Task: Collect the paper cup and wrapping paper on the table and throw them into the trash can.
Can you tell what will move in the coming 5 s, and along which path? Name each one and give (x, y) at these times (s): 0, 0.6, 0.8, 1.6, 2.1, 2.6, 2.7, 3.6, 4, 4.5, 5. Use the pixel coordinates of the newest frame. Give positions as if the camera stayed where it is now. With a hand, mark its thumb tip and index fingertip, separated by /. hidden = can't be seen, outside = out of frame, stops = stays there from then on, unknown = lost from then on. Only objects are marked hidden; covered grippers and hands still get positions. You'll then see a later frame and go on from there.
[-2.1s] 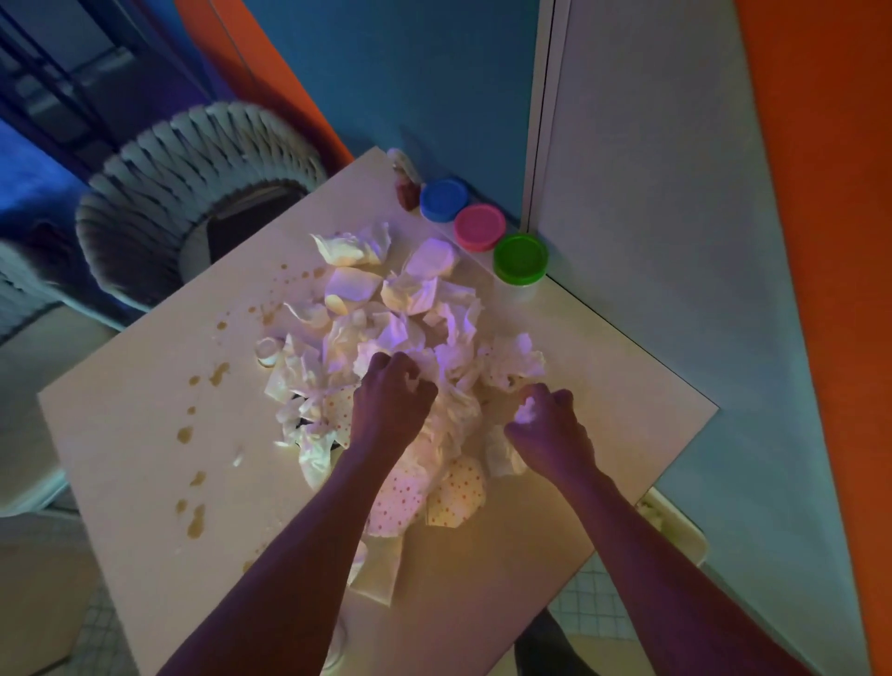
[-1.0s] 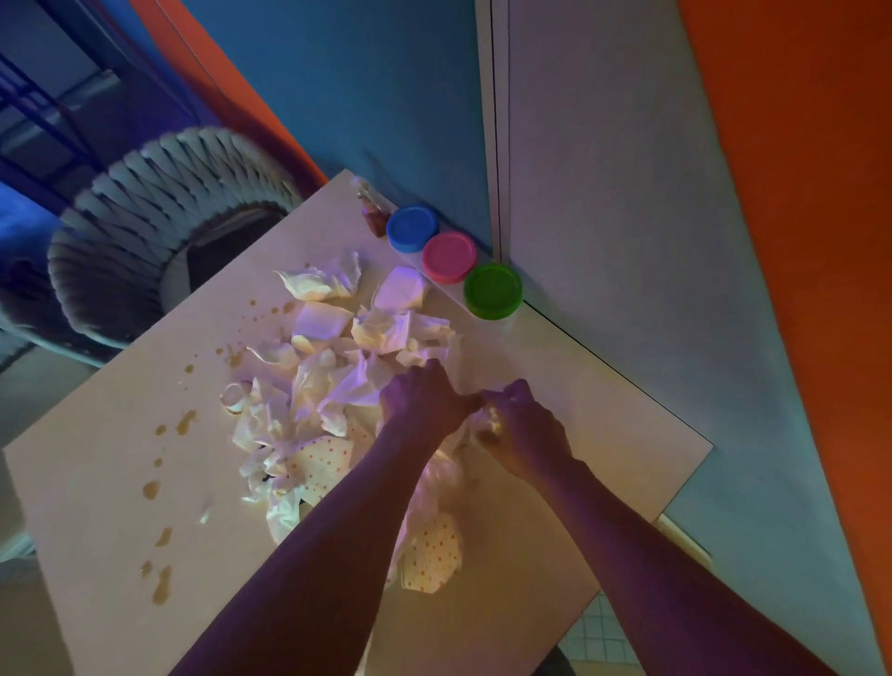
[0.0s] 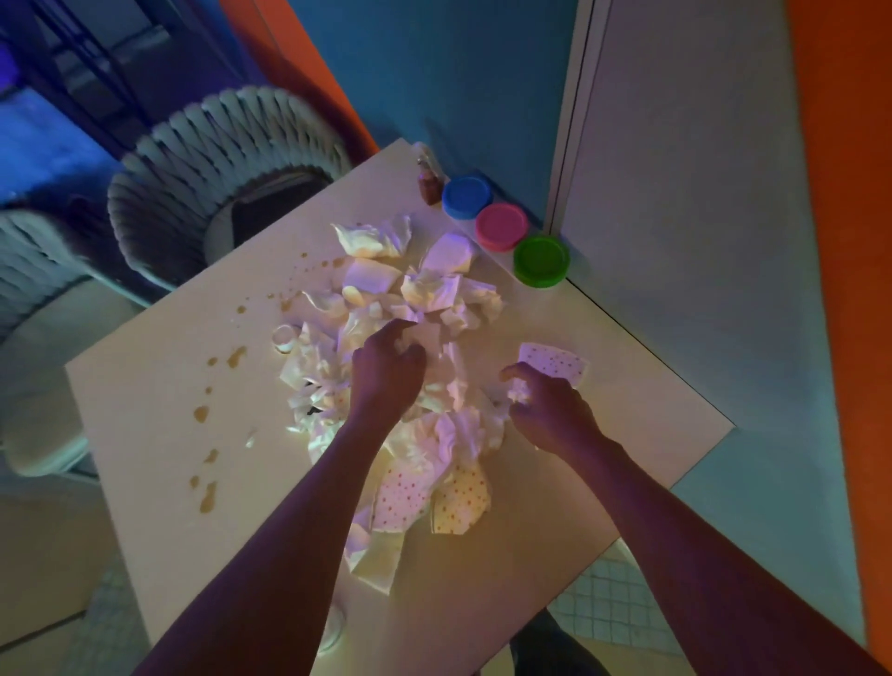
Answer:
crumpled white tissue wad: (457, 425) (457, 425) (465, 432) (466, 423) (485, 406) (533, 404) (553, 411) (779, 597) (721, 577) (661, 520) (649, 517)
left hand: (412, 350)/(418, 322) (395, 439)/(395, 412) (423, 481)/(444, 415) (454, 455)/(443, 452) (452, 427)/(443, 423) (477, 410)/(449, 416) (503, 426)/(478, 425) (881, 648)/outside (754, 569)/(762, 563) (670, 523)/(677, 516) (643, 520)/(649, 514)
right hand: (515, 407)/(501, 377) (514, 424)/(520, 417) (517, 427)/(530, 400) (491, 454)/(477, 406) (515, 434)/(522, 425) (579, 456)/(582, 451) (600, 479)/(603, 465) outside/(888, 672) (798, 625)/(802, 627) (685, 539)/(686, 526) (653, 529)/(663, 523)

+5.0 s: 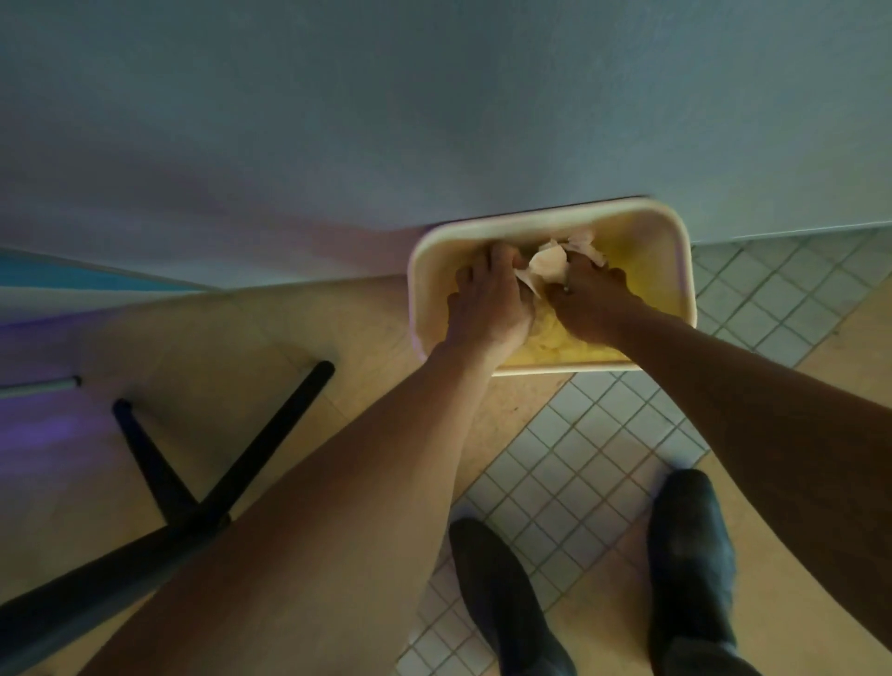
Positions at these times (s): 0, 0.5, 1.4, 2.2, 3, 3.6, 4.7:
left hand: (519, 287)/(517, 268) (542, 316)/(512, 247) unknown
right hand: (547, 282)/(557, 253) (542, 316)/(570, 259) unknown

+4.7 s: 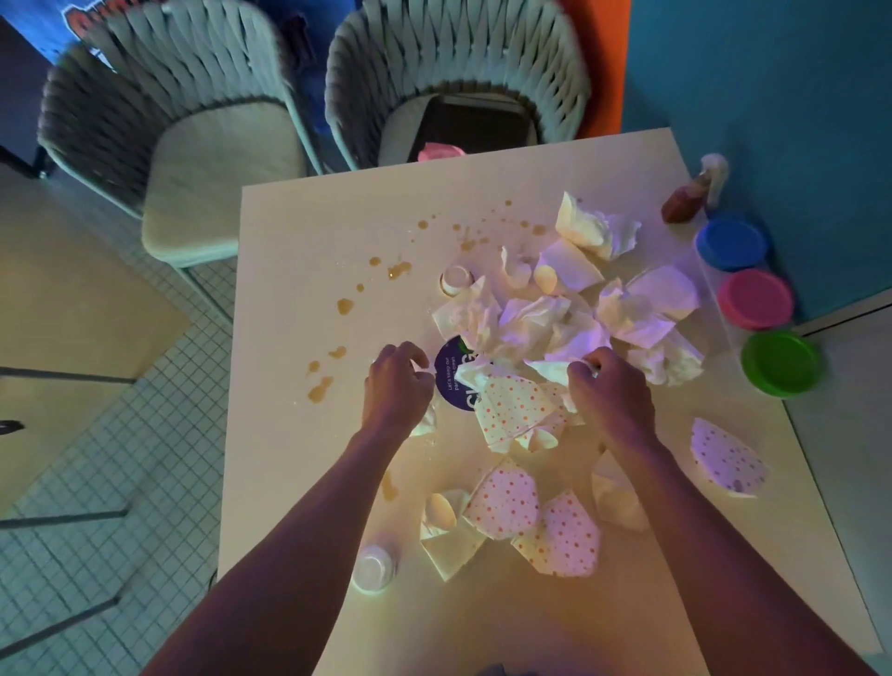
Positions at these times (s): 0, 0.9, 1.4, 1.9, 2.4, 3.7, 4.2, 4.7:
bunch of crumpled white paper: (421, 397) (465, 378) (456, 370) (476, 310) (471, 311) (470, 308) (511, 286) (502, 295)
bunch of crumpled white napkins: (564, 369) (585, 349) (579, 353) (593, 354) (555, 348) (535, 336) (616, 330) (616, 328)
plain white paper cup piece: (586, 404) (586, 404) (586, 404) (606, 431) (597, 431) stops
left hand: (416, 375)/(424, 365) (469, 393)/(487, 351) (461, 368)/(459, 359) (497, 331)/(475, 309) (491, 341)/(479, 333) (474, 312)/(464, 314) (516, 290)/(524, 244) (516, 291)/(500, 280)
right hand: (583, 369)/(581, 369) (605, 360)/(601, 339) (589, 359)/(604, 336) (612, 339)/(609, 350) (532, 303)/(570, 313) (541, 333)/(540, 316) (624, 318)/(621, 292) (595, 331)/(620, 303)

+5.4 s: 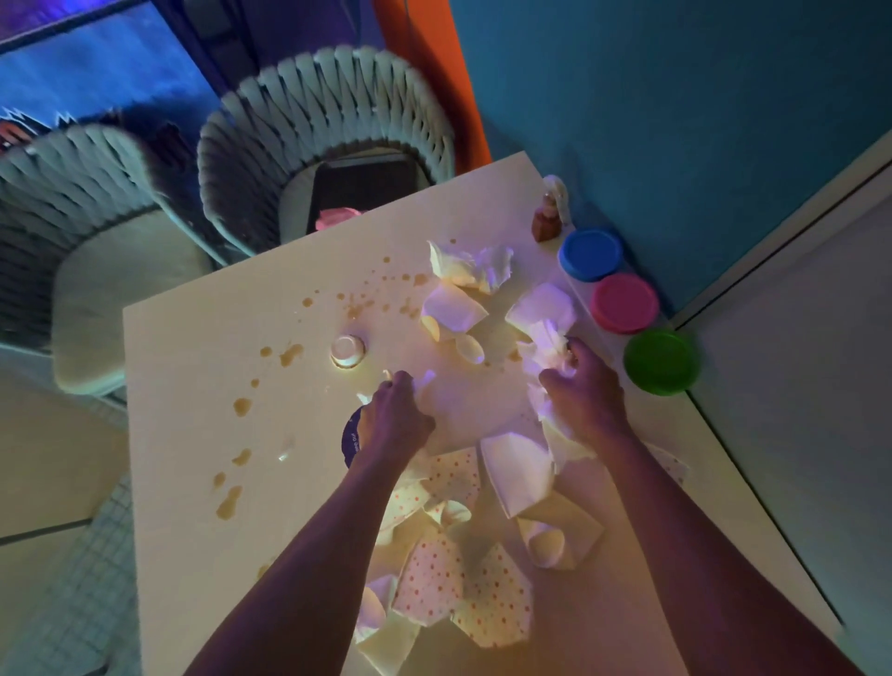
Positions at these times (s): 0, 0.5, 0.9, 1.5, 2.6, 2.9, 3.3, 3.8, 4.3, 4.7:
bunch of crumpled white paper: (411, 390) (453, 386) (473, 349) (476, 263) (368, 438) (349, 475) (372, 495) (400, 499) (388, 481) (335, 518)
bunch of crumpled white napkins: (553, 374) (582, 417) (588, 405) (565, 416) (572, 438) (557, 451) (555, 488) (585, 508) (604, 518) (603, 560)
left hand: (423, 420)/(408, 389) (481, 381)/(447, 380) (482, 348)/(466, 335) (484, 295)/(487, 255) (372, 373)/(362, 394) (354, 434)/(343, 445) (370, 437)/(378, 448) (413, 459)/(408, 424) (415, 420)/(393, 430) (348, 441)/(344, 466)
right hand: (544, 374)/(550, 355) (574, 380)/(582, 400) (589, 418)/(601, 390) (562, 432)/(566, 400) (575, 401)/(572, 415) (531, 421)/(557, 434) (545, 444)/(559, 435) (568, 471)/(558, 447) (594, 464)/(586, 458) (597, 504)/(592, 502)

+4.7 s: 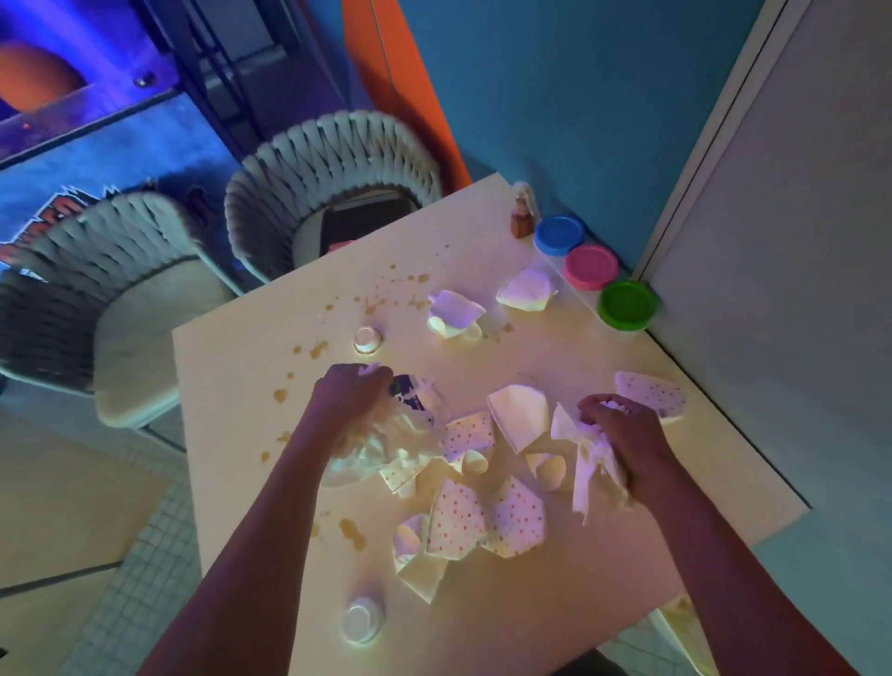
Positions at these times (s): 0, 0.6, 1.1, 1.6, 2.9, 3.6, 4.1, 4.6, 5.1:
bunch of crumpled white paper: (374, 439) (537, 542) outside outside (705, 596) (672, 582) (685, 591) stops
bunch of crumpled white napkins: (591, 453) outside outside outside (730, 646) (698, 614) (730, 650) stops
left hand: (379, 378)/(377, 398) (532, 487)/(527, 491) outside outside (713, 590)/(711, 579) (670, 587)/(666, 565) (680, 617)/(694, 592) outside outside
right hand: (582, 412)/(577, 409) (654, 579)/(658, 575) outside outside (738, 609)/(730, 604) (681, 597)/(687, 580) (708, 634)/(727, 616) outside outside

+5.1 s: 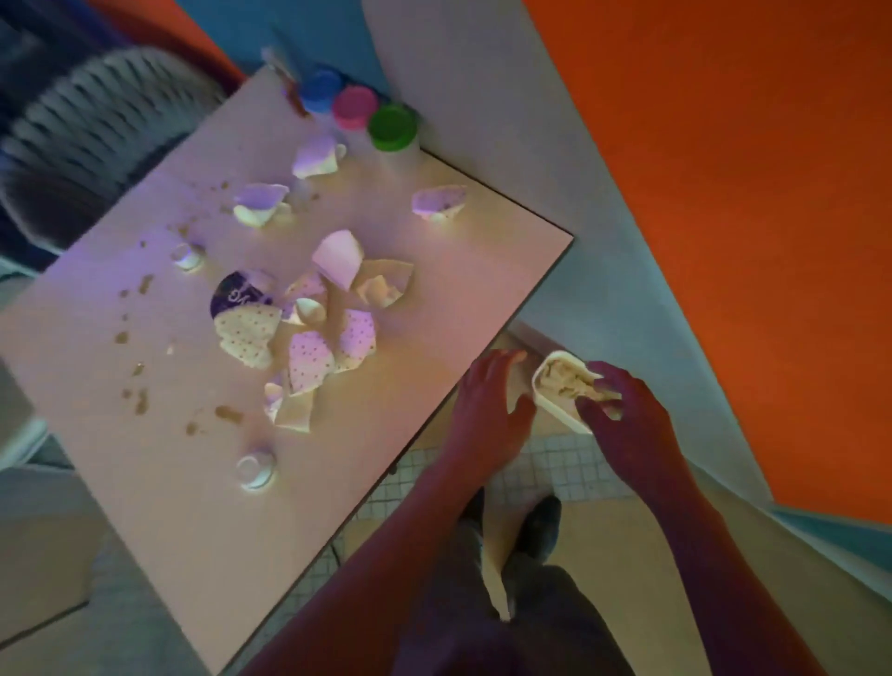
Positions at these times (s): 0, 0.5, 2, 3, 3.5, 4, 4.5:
polka-dot paper cup piece: (357, 339) (357, 339) (367, 319) (384, 293) (395, 318) (425, 342) (526, 373)
white paper cup piece with curled end: (288, 404) (288, 404) (279, 401) (307, 376) (322, 378) (311, 363) (447, 353)
white paper cup piece with curled end: (382, 283) (382, 283) (382, 283) (375, 276) (381, 292) (429, 302) (551, 339)
left hand: (525, 398)/(518, 349) (344, 423)/(322, 383) (247, 411)/(246, 391) (302, 360)/(276, 350) (310, 359)/(286, 351) (307, 362)/(285, 343) (443, 342)/(431, 307)
right hand: (579, 403)/(586, 370) (427, 389)/(425, 350) (371, 312)/(377, 294) (375, 288)/(398, 258) (384, 314)/(407, 288) (421, 329)/(433, 319) (535, 368)/(546, 358)

